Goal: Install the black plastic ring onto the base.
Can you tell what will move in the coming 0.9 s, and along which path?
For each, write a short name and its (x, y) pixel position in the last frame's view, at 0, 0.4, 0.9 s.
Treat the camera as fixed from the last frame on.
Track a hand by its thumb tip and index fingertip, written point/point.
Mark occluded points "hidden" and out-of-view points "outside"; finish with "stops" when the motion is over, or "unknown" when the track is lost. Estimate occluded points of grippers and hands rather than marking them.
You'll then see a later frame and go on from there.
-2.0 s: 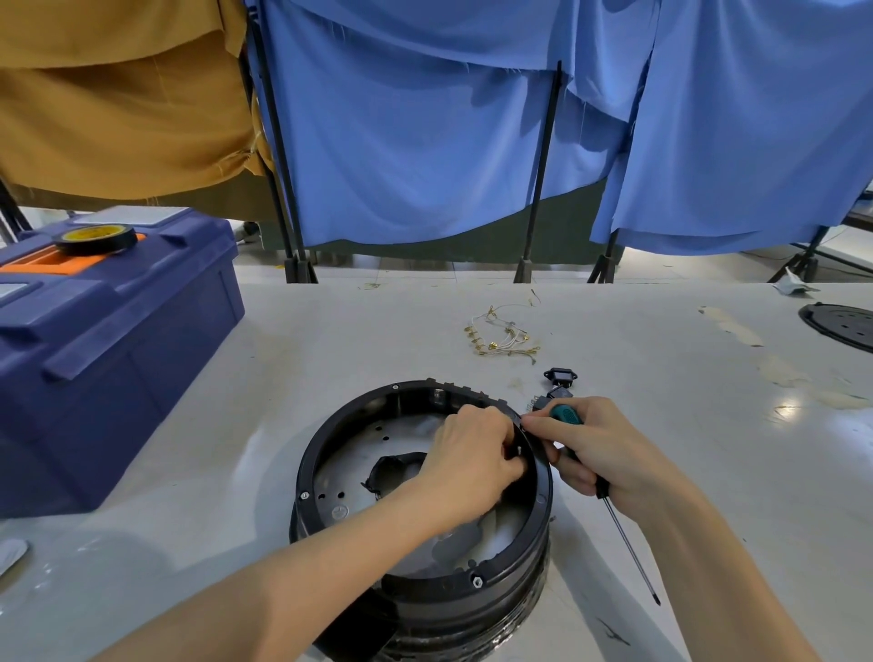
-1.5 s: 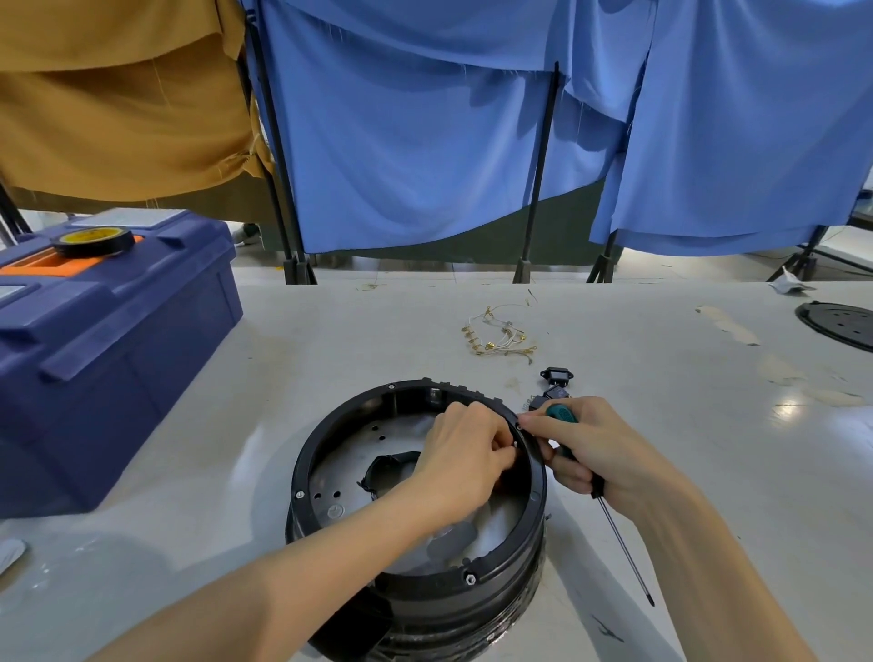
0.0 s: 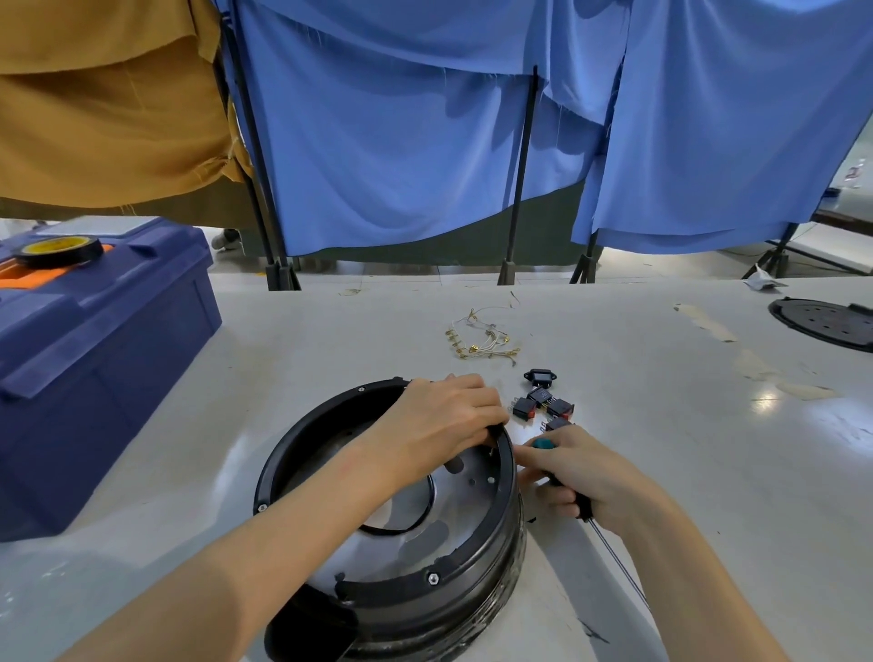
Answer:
round metal base with black plastic ring: (389, 516) (386, 506) (386, 495)
teal-handled screwdriver: (589, 517) (568, 507) (585, 492)
left hand: (498, 415)/(511, 406) (469, 391)/(488, 382) (451, 365)/(471, 359)
right hand: (505, 449)/(517, 471) (508, 420)/(505, 432) (547, 401)/(563, 425)

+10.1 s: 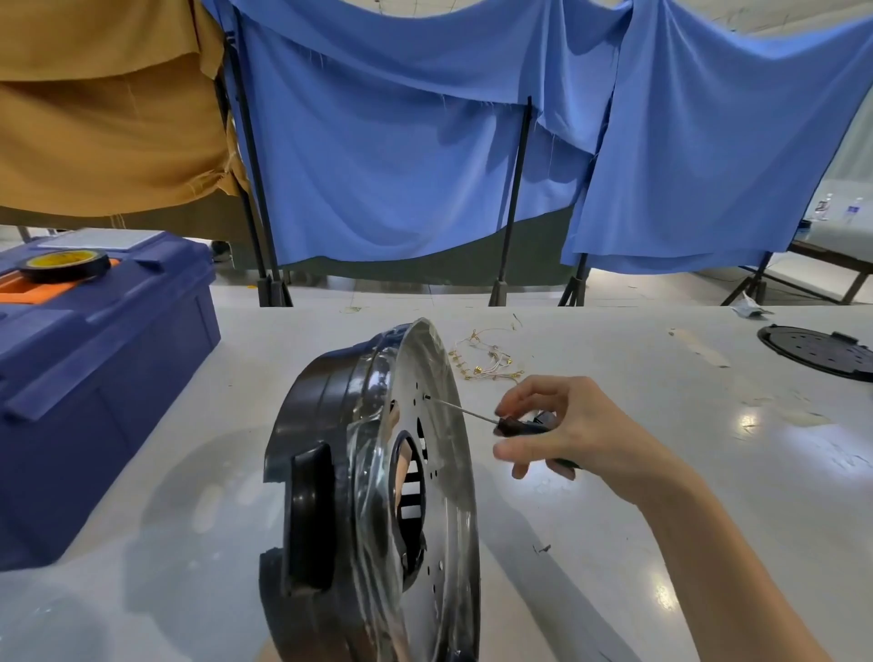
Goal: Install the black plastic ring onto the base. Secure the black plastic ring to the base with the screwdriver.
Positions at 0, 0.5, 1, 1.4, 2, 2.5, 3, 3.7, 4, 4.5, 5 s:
round metal base with black plastic ring: hidden hidden (468, 490) (473, 514) (465, 545) (467, 549) (463, 550) stops
teal-handled screwdriver: (505, 427) (510, 438) (602, 350) (607, 408) (576, 455) (582, 427) (583, 431) (582, 436) (585, 440) (596, 458) (591, 460)
right hand: (487, 441)/(500, 425) (497, 433)/(486, 439) (587, 354)/(539, 404) (558, 405)/(557, 426) (561, 472)/(582, 489) (532, 425)/(556, 459) (540, 429)/(555, 461) (536, 432)/(559, 471) (536, 436)/(566, 476) (549, 471)/(554, 486) (546, 477)/(552, 486)

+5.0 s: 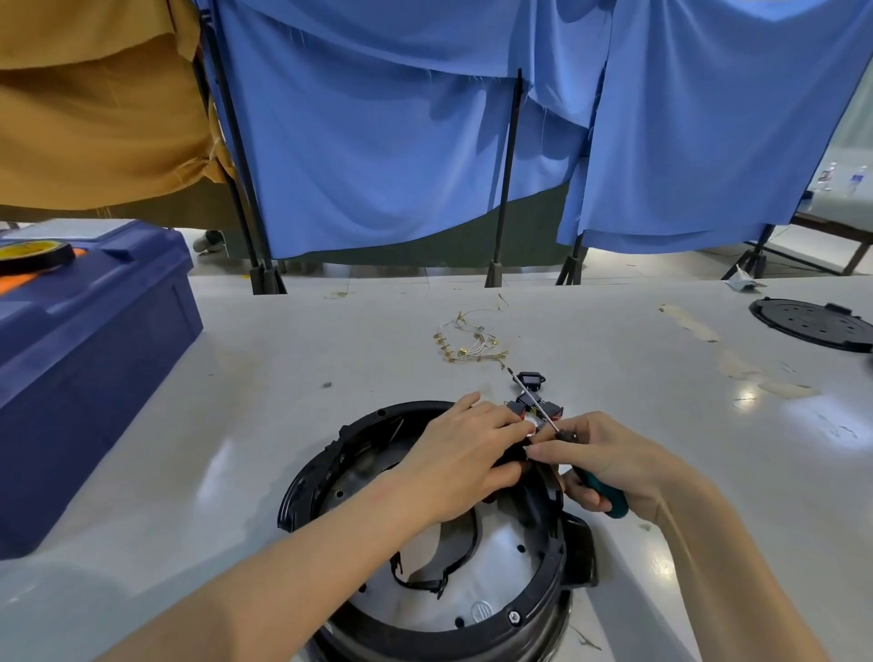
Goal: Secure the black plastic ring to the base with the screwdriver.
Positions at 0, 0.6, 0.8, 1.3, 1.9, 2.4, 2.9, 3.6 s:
left hand: (521, 449)/(533, 411) (468, 447)/(469, 351) (417, 427)/(395, 363) (403, 410)/(381, 407) (397, 420)/(380, 428) (408, 418)/(385, 418) (386, 438)/(386, 429) (385, 411)/(364, 427)
right hand: (521, 457)/(528, 466) (523, 453)/(524, 456) (523, 452)/(522, 456) (522, 451)/(522, 458) (521, 452)/(524, 458) (516, 437)/(540, 466) (512, 438)/(533, 470) (518, 420)/(517, 463)

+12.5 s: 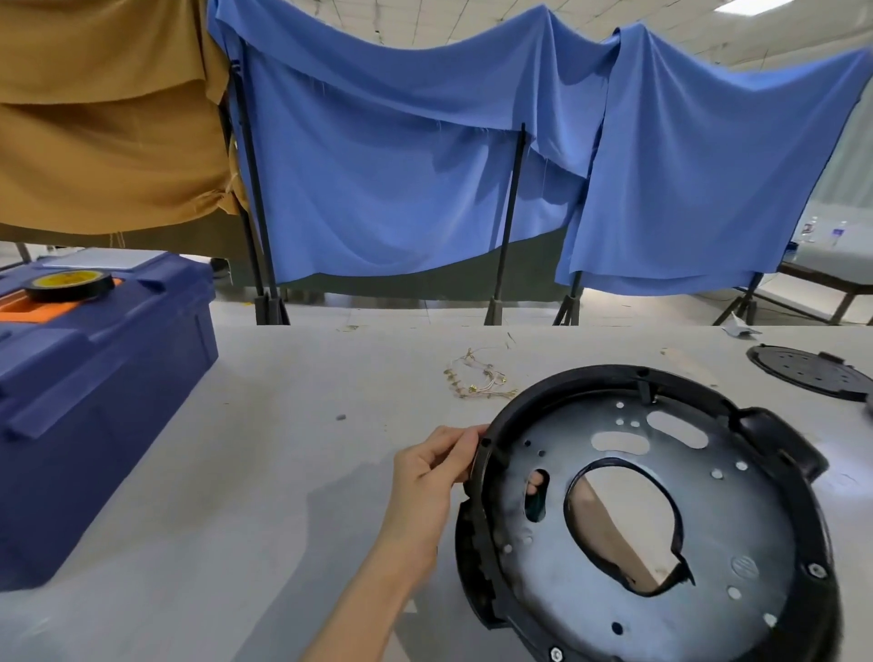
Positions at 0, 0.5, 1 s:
left hand: (477, 432)/(502, 429) (473, 456)/(476, 451) unknown

